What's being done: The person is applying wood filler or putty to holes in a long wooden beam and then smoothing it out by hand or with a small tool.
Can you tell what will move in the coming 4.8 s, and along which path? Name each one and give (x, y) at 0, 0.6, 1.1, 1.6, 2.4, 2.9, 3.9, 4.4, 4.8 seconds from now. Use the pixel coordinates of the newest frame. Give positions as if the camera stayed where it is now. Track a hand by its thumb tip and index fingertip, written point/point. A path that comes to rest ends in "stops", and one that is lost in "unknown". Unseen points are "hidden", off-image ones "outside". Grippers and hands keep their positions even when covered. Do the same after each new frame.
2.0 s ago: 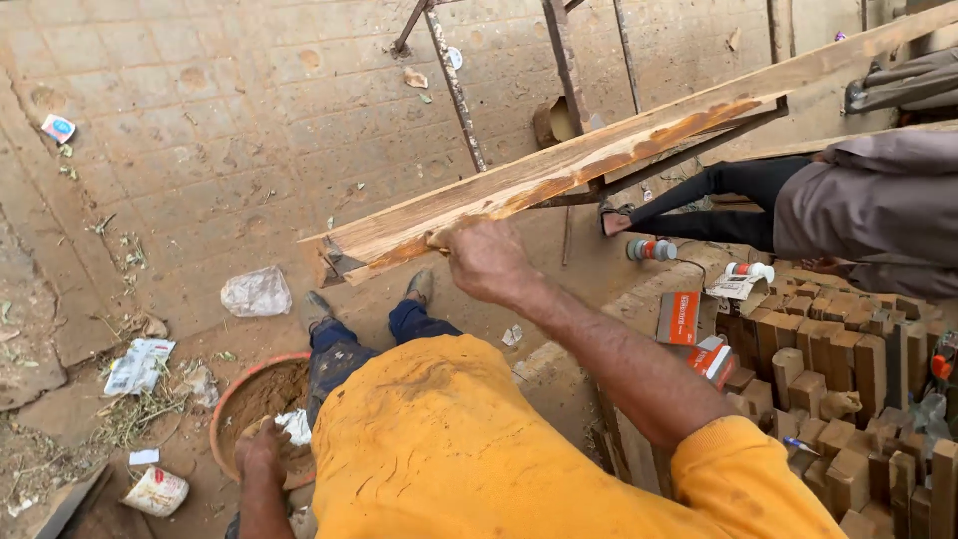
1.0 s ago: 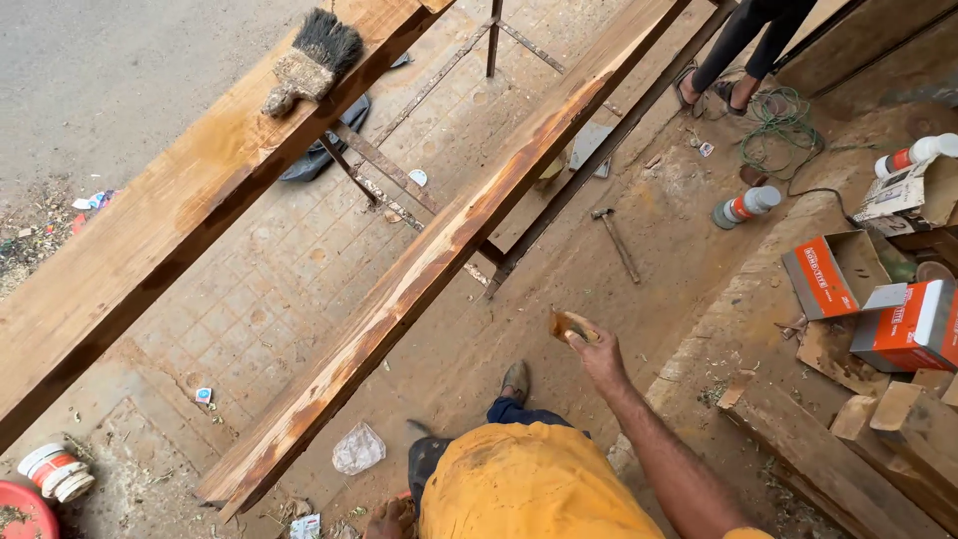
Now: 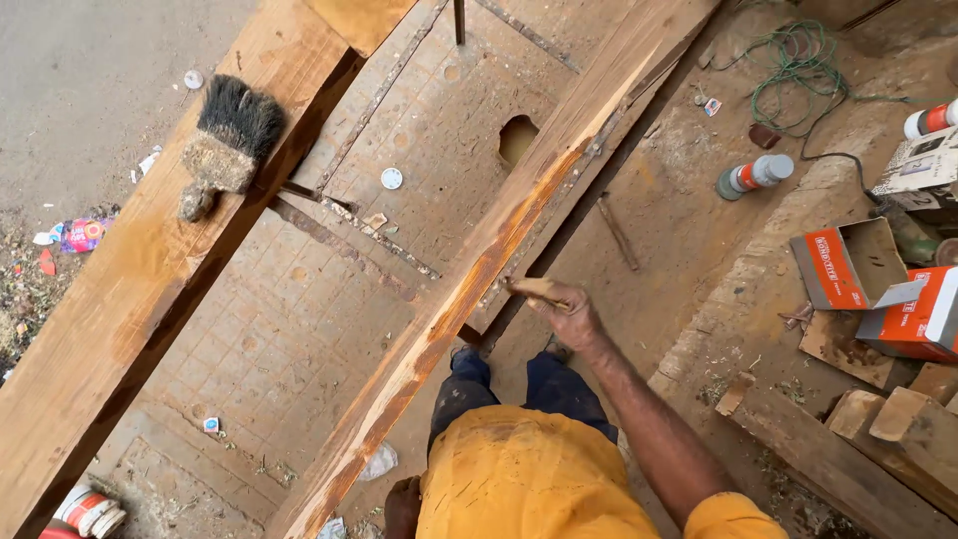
long wooden beam with knots: (546, 162) (546, 162) (505, 11) (514, 62) (546, 42) (555, 42) (525, 78) (482, 112) (468, 100)
small flat putty scraper: (533, 289) (643, 192) (661, 153) (670, 22) outside outside outside outside outside
left hand: (425, 479)/(419, 472) (508, 281)/(498, 282) (545, 6)/outside (510, 69)/(474, 57) (515, 79)/(497, 48) (522, 87)/(508, 62) (534, 117)/(509, 99) (562, 77)/(523, 56) (552, 65)/(509, 45)
right hand: (534, 294)/(526, 278) (643, 198)/(636, 185) (664, 154)/(655, 143) (674, 30)/(672, 16) outside outside outside unknown

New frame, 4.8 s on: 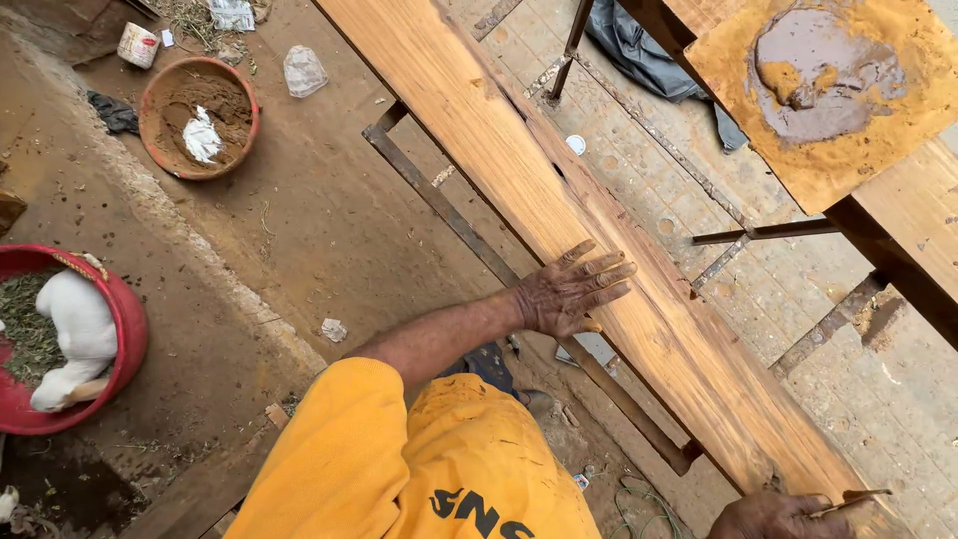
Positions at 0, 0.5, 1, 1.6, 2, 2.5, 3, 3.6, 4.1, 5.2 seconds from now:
long wooden beam with knots: (599, 247) (653, 311) (526, 267) stops
small flat putty scraper: (742, 500) (685, 532) (474, 502) (546, 513) (760, 415) (829, 210) (861, 154) (869, 82) (866, 76) (789, 109)
square orange sheet with putty: (828, 78) (828, 78) (828, 78) (828, 78) (797, 71) (781, 48) (786, 52) (776, 51) (780, 58) (784, 75)
left hand: (599, 337)/(632, 292) (639, 335)/(673, 301) (637, 328)/(670, 294) (662, 206)/(662, 155) (683, 107)/(659, 112) (675, 88)/(668, 90) (680, 91)/(673, 94) (672, 94)/(666, 94) (676, 86)/(667, 87) (678, 76)/(668, 77)

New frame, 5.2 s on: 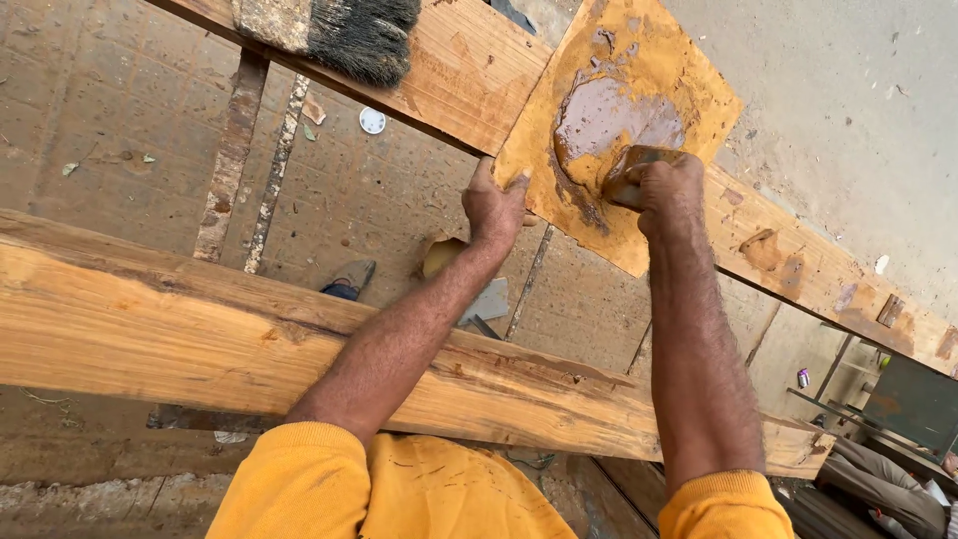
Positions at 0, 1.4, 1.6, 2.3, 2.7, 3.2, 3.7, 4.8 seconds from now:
long wooden beam with knots: (434, 377) (434, 377) (434, 377) (434, 377) (434, 377) (434, 377) (434, 377) (585, 311)
small flat putty scraper: (632, 175) (602, 181) (630, 206) (664, 209) (659, 237) (731, 473) (754, 476) (828, 417)
square orange sheet with putty: (617, 132) (623, 114) (620, 139) (625, 141) (583, 126) (624, 88) (624, 88) hidden
left hand: (527, 171)/(513, 164) (531, 153)/(515, 147) (526, 171)/(507, 156) (534, 179)/(503, 164) (526, 181)/(472, 173) (596, 348)/(592, 319) (700, 360)/(689, 322) (706, 325)/(687, 311)
right hand: (635, 173)/(649, 162) (608, 184)/(600, 169) (638, 219)/(627, 198) (663, 224)/(665, 198) (671, 243)/(674, 206) (745, 482)/(747, 452) (765, 491)/(759, 474) (821, 436)/(831, 414)

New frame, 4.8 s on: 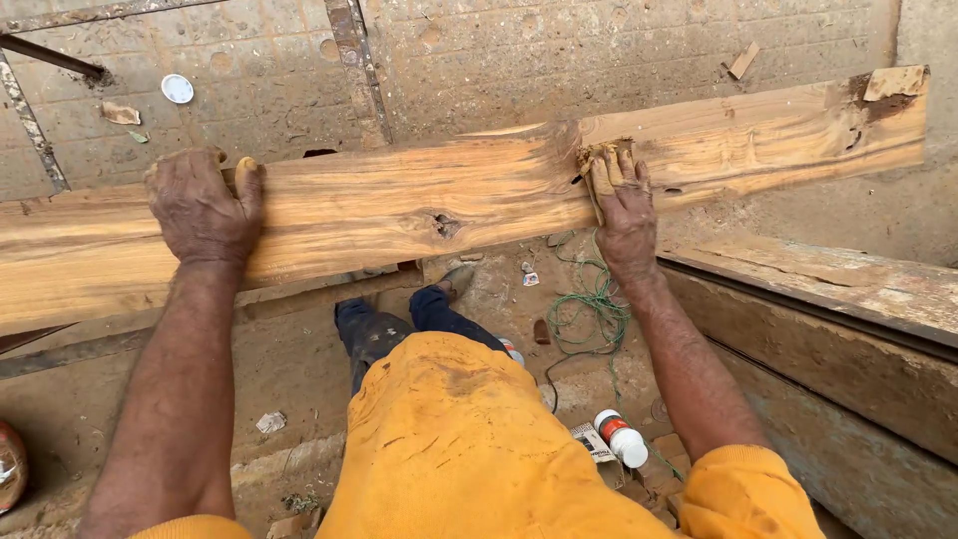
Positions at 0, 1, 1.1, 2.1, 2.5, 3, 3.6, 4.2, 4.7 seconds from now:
long wooden beam with knots: (344, 213) (353, 235) (346, 237) (378, 243) (374, 248) (373, 237) (381, 260) (374, 259) (380, 250)
small flat putty scraper: (603, 165) (606, 210) (616, 216) (627, 179) (587, 237) (612, 210) (650, 199) (584, 262) (623, 235)
left hand: (252, 167)/(220, 166) (243, 202)/(222, 210) (238, 207)/(216, 216) (249, 219)/(231, 223) (251, 223)/(231, 224) (246, 221)/(232, 229) (256, 232)/(239, 238) (252, 237)/(231, 242) (247, 229)/(231, 236)
right hand: (618, 197)/(597, 160) (629, 228)/(620, 222) (633, 221)/(632, 216) (644, 195)/(642, 168) (602, 249)/(599, 246) (622, 222)/(598, 199) (664, 212)/(663, 185) (622, 268)/(600, 264) (652, 247)/(636, 243)

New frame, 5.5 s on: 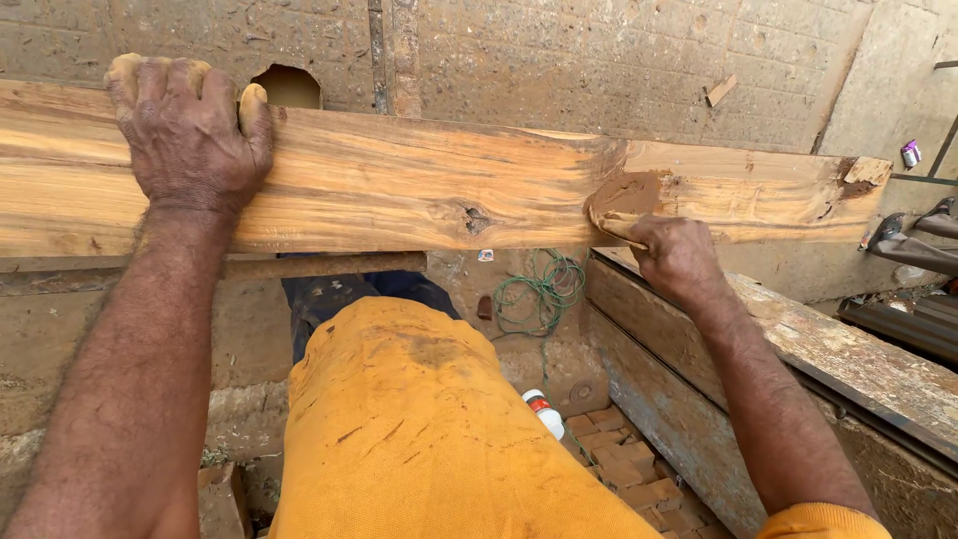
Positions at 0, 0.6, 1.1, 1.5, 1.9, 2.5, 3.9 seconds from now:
long wooden beam with knots: (367, 183) (375, 187) (381, 183) (364, 188) (347, 184) (302, 173) (285, 189)
small flat putty scraper: (617, 228) (664, 224) (644, 199) (600, 241) (606, 236) (481, 224) (476, 237)
left hand: (243, 116)/(215, 113) (244, 118)/(221, 123) (246, 117)/(224, 116) (257, 120)/(229, 113) (259, 110)/(231, 103) (240, 91)/(212, 86) (228, 92)/(204, 84)
right hand: (635, 242)/(632, 239) (681, 238)/(674, 233) (661, 213)/(653, 206) (643, 252)/(621, 247) (609, 255)/(619, 220) (484, 277)/(466, 239) (489, 272)/(468, 258)

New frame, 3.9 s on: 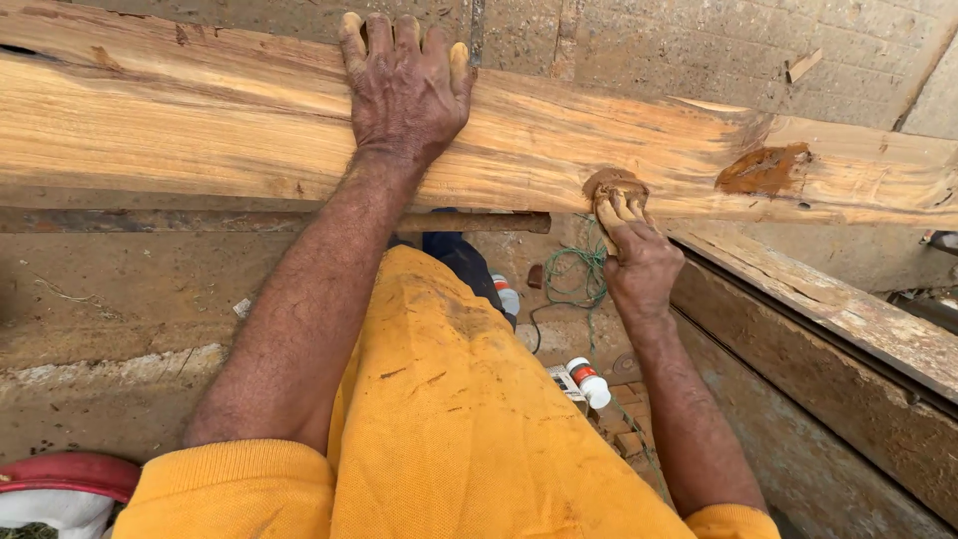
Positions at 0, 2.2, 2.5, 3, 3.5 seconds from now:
long wooden beam with knots: (472, 142) hidden (446, 145) (488, 133) (487, 134)
small flat putty scraper: (615, 202) (610, 230) (636, 222) (673, 209) (606, 192)
right hand: (623, 237)/(606, 222) (648, 235)/(603, 234) (661, 256)/(638, 242) (670, 232)/(676, 219) (618, 218)/(615, 204)

